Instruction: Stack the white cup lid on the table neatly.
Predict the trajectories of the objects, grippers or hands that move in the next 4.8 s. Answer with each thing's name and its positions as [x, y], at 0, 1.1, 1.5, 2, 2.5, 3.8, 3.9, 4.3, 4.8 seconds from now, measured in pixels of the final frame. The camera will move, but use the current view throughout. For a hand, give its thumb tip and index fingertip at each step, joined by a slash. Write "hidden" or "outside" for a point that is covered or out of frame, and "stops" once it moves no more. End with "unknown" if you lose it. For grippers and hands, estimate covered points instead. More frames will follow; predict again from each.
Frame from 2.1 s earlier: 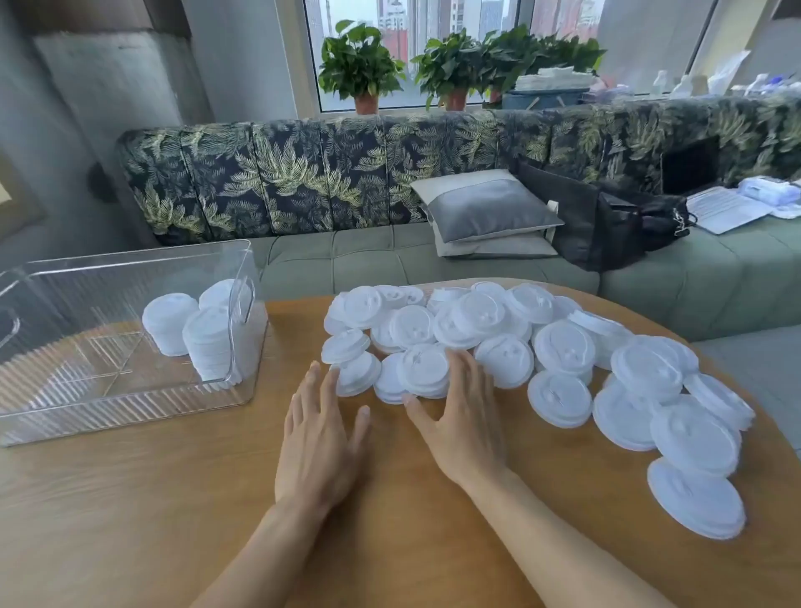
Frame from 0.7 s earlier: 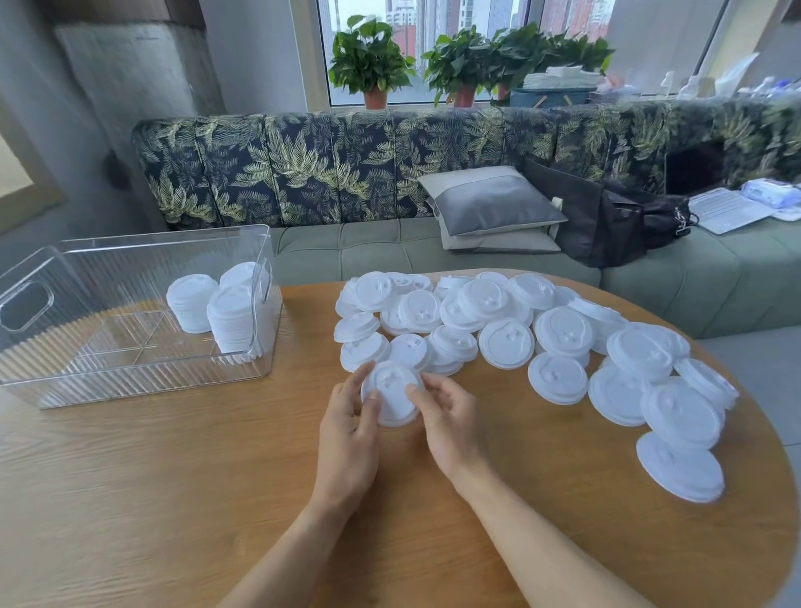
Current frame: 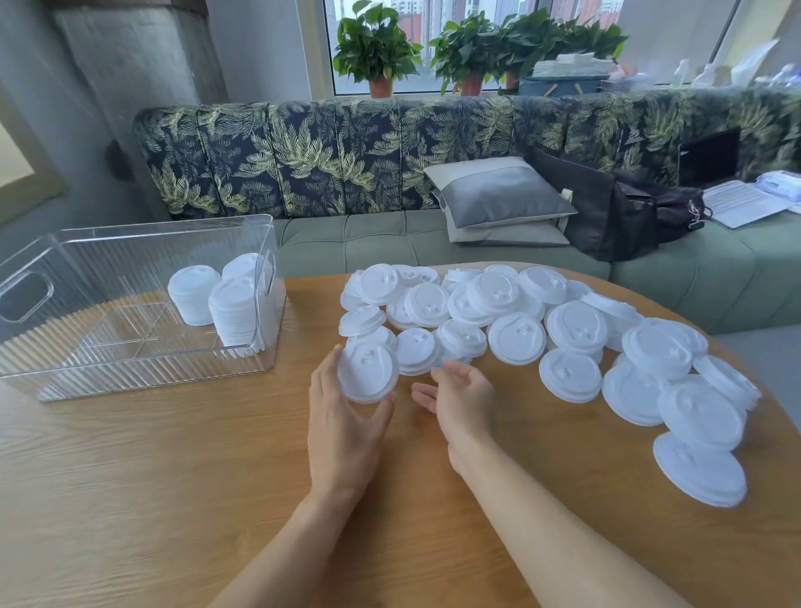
stack of white cup lids: [368, 371] [421, 403] [416, 400] [418, 399] [412, 398] [326, 366] [334, 371] [382, 388] [404, 394]
white cup lid: [374, 343] [374, 343] [374, 343] [374, 343] [374, 343] [386, 372] [398, 378] [445, 388] [441, 384]
left hand: [391, 396]/[338, 346] [449, 442]/[401, 374] [440, 436]/[391, 375] [398, 396]/[399, 392] [396, 398]/[390, 392] [302, 370]/[297, 367] [310, 379]/[308, 374] [357, 400]/[364, 399] [378, 401]/[379, 398]
right hand: [438, 369]/[442, 364] [451, 396]/[434, 386] [436, 388]/[426, 390] [433, 397]/[430, 387] [428, 398]/[426, 387] [356, 396]/[394, 351] [363, 397]/[409, 352] [415, 400]/[458, 363] [441, 396]/[448, 370]

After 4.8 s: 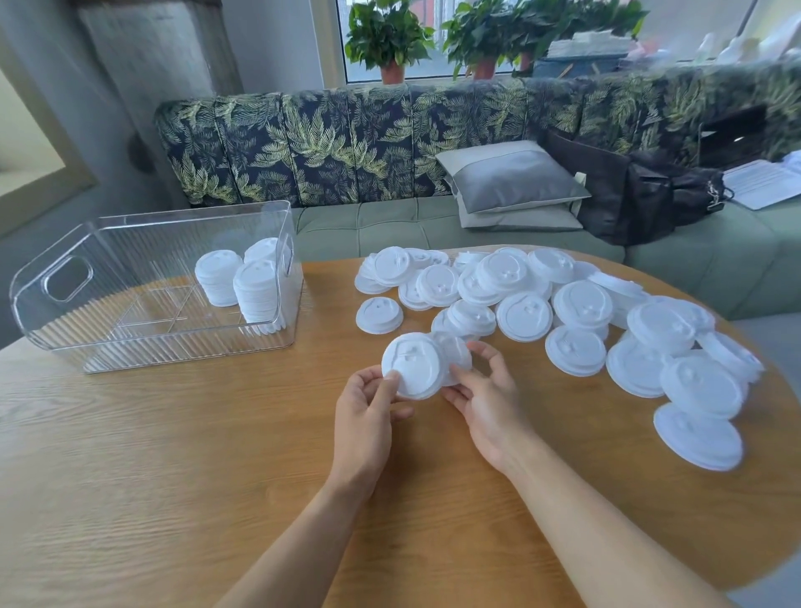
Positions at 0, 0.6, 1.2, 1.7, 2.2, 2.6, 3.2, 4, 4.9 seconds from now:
stack of white cup lids: [414, 366] [422, 364] [422, 373] [421, 381] [419, 388] [413, 380] [356, 352] [329, 347] [411, 394]
white cup lid: [379, 315] [379, 315] [379, 315] [379, 315] [379, 315] [379, 315] [379, 315] [372, 323] [446, 376]
left hand: [390, 372]/[391, 370] [394, 370]/[394, 364] [398, 368]/[397, 364] [398, 365]/[403, 363] [395, 365]/[399, 359] [381, 360]/[393, 361] [330, 338]/[334, 345] [299, 340]/[304, 350] [379, 384]/[390, 389]
right hand: [449, 368]/[457, 344] [454, 360]/[432, 347] [430, 355]/[427, 346] [438, 356]/[425, 358] [430, 362]/[421, 362] [429, 364]/[419, 362] [399, 341]/[401, 325] [357, 331]/[395, 303] [441, 403]/[445, 366]

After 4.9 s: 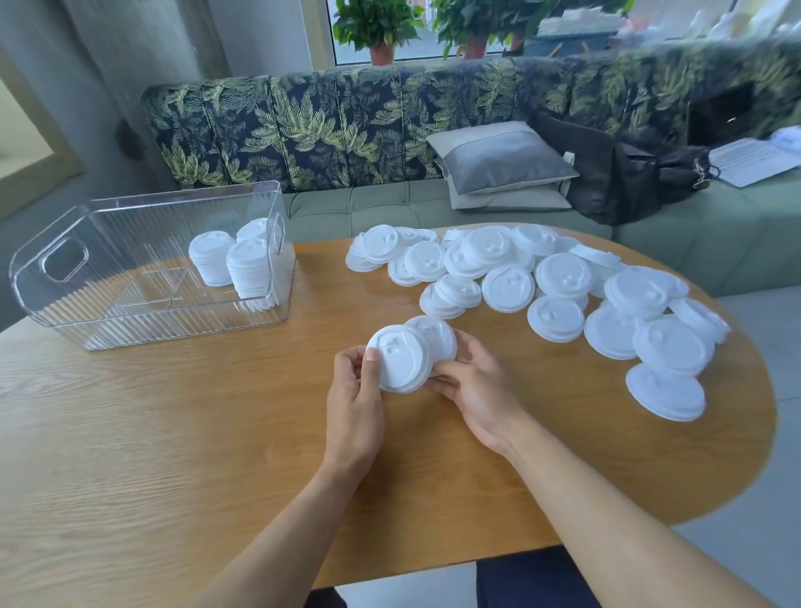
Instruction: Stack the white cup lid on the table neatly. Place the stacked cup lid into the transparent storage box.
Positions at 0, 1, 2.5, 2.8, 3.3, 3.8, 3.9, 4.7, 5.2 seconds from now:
stack of white cup lids: [398, 359] [406, 365] [407, 352] [399, 359] [363, 362] [357, 365] [357, 363] [286, 356] [263, 362]
left hand: [367, 349]/[378, 355] [379, 348]/[392, 352] [414, 371]/[376, 331] [426, 386]/[369, 324] [388, 392]/[341, 335] [383, 400]/[338, 337] [381, 395]/[339, 335] [316, 388]/[267, 324] [294, 388]/[254, 325]
right hand: [427, 367]/[430, 334] [413, 344]/[402, 345] [427, 335]/[417, 342] [411, 344]/[406, 344] [367, 369]/[368, 351] [369, 351]/[358, 348] [367, 352]/[358, 348] [290, 360]/[279, 357] [268, 362]/[264, 363]

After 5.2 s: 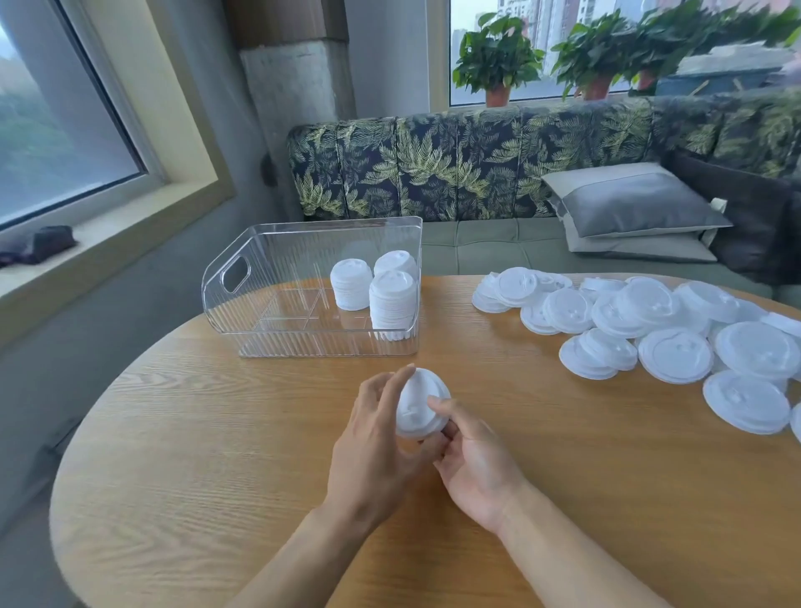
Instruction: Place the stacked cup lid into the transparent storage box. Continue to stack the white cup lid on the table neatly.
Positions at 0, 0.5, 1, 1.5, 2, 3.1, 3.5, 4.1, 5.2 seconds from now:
stack of white cup lids: [419, 402] [336, 287] [349, 315] stops
stack of white cup lids: [588, 359] [588, 359] [588, 359] [588, 359] [588, 359] [590, 357] [591, 358] [579, 377] [528, 367]
white cup lid: [608, 347] [608, 347] [608, 347] [608, 347] [608, 347] [613, 347] [606, 347] [609, 355] [590, 354]
left hand: [452, 437]/[418, 364] [356, 307]/[327, 274] [357, 331]/[333, 303] [352, 301]/[342, 309] [449, 312]/[443, 339] [619, 366]/[587, 324] [625, 367]/[591, 325] [615, 401]/[562, 348] [508, 363]/[506, 366]
right hand: [426, 404]/[410, 401] [415, 387]/[410, 388] [413, 363]/[407, 371] [416, 364]/[411, 368] [478, 383]/[473, 386] [634, 368]/[634, 351] [641, 370]/[631, 359] [603, 371]/[604, 361] [571, 364]/[597, 354]

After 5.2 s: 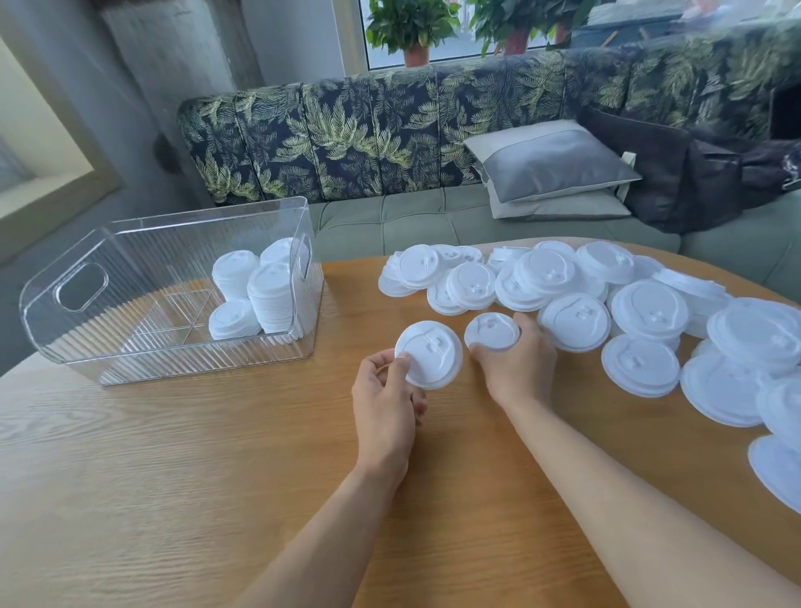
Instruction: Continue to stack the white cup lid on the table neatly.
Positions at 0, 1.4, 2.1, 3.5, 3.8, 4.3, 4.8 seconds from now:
stack of white cup lids: [428, 355] [441, 372] [470, 386] [466, 399] [465, 401] [456, 379] [415, 331]
white cup lid: [492, 332] [471, 392] hidden hidden hidden hidden hidden
left hand: [402, 356]/[402, 359] [417, 388]/[420, 391] [497, 431]/[439, 356] [433, 389]/[447, 394] [435, 390]/[443, 394] [430, 373]/[439, 374] [388, 326]/[396, 329]
right hand: [474, 346]/[501, 331] [489, 384]/[490, 366] [490, 381]/[485, 367] [486, 380]/[470, 372] [484, 382]/[466, 375] [471, 362]/[463, 358] [477, 304]/[465, 304]

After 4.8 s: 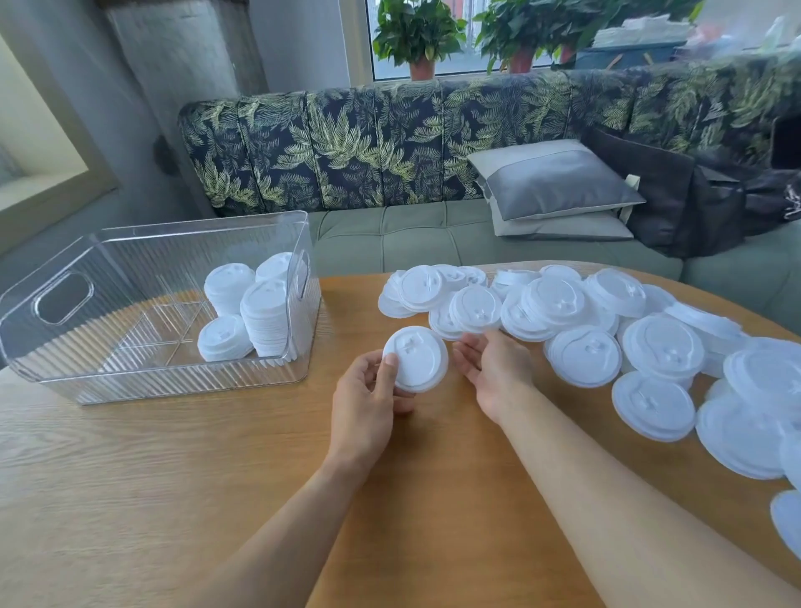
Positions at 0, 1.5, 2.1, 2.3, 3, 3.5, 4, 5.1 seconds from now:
stack of white cup lids: [416, 359] [454, 462] [460, 456] [455, 458] [443, 454] [441, 439] [373, 371] [410, 438]
white cup lid: [476, 308] [489, 457] hidden hidden hidden hidden hidden hidden
white cup lid: hidden [429, 358] [429, 358] [429, 358] [429, 358] [429, 358] [429, 358] [479, 438]
left hand: [388, 354]/[396, 356] [421, 450]/[433, 438] [431, 446]/[433, 433] [426, 444]/[427, 434] [411, 435]/[415, 440] [422, 437]/[415, 430] [355, 374]/[350, 370] [384, 447]/[388, 448]
right hand: [481, 331]/[469, 331] [489, 407]/[488, 412] [494, 418]/[469, 413] [476, 435]/[465, 408] [463, 445]/[455, 421] [464, 419]/[464, 411] [432, 378]/[450, 346] [444, 428]/[474, 409]

